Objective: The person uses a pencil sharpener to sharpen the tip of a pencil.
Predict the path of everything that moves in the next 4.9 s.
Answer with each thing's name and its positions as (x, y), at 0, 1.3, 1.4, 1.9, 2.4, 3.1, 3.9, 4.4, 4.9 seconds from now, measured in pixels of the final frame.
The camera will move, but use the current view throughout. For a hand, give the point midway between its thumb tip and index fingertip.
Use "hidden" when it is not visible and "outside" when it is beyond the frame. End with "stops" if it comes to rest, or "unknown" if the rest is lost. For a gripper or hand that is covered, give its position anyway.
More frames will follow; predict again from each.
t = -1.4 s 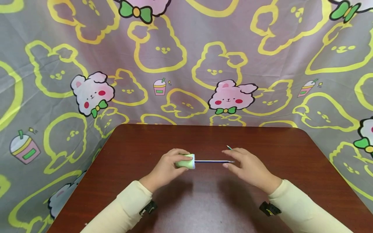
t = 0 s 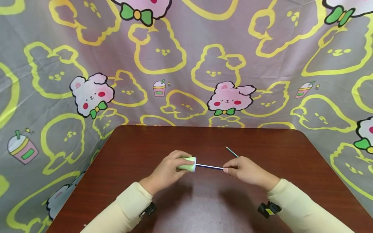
right hand: (222, 171) (223, 172) (225, 178) (223, 166) (225, 162) (224, 166) (223, 159) (225, 162) (224, 165)

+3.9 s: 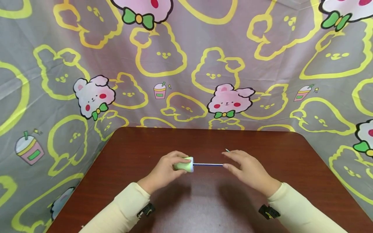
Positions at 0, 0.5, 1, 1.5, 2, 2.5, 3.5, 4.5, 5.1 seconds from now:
right hand: (223, 161) (225, 163) (223, 167) (224, 171) (224, 158) (224, 163) (223, 156) (221, 165) (220, 164)

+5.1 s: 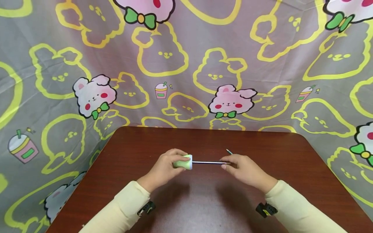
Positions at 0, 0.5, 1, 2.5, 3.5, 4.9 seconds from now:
right hand: (221, 164) (222, 163) (222, 167) (223, 162) (223, 170) (222, 172)

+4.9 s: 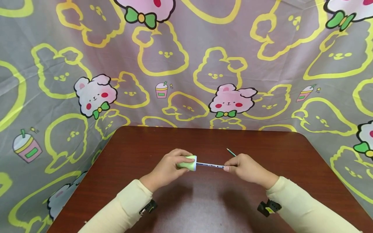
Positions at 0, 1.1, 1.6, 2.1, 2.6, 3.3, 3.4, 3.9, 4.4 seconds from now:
light green pencil sharpener: (188, 164) (187, 163) (181, 158) stops
dark blue pencil: (214, 166) (213, 164) (214, 160) (215, 159) (216, 157) (217, 156) stops
left hand: (192, 166) (191, 165) (186, 161) stops
right hand: (223, 171) (223, 166) (229, 164) stops

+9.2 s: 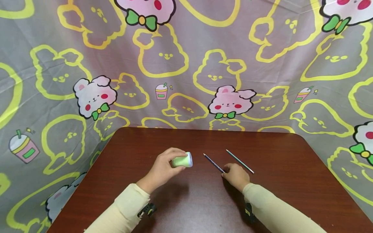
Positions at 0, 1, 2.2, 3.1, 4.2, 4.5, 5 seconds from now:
right hand: (223, 173) (227, 166) (240, 164) (247, 166) stops

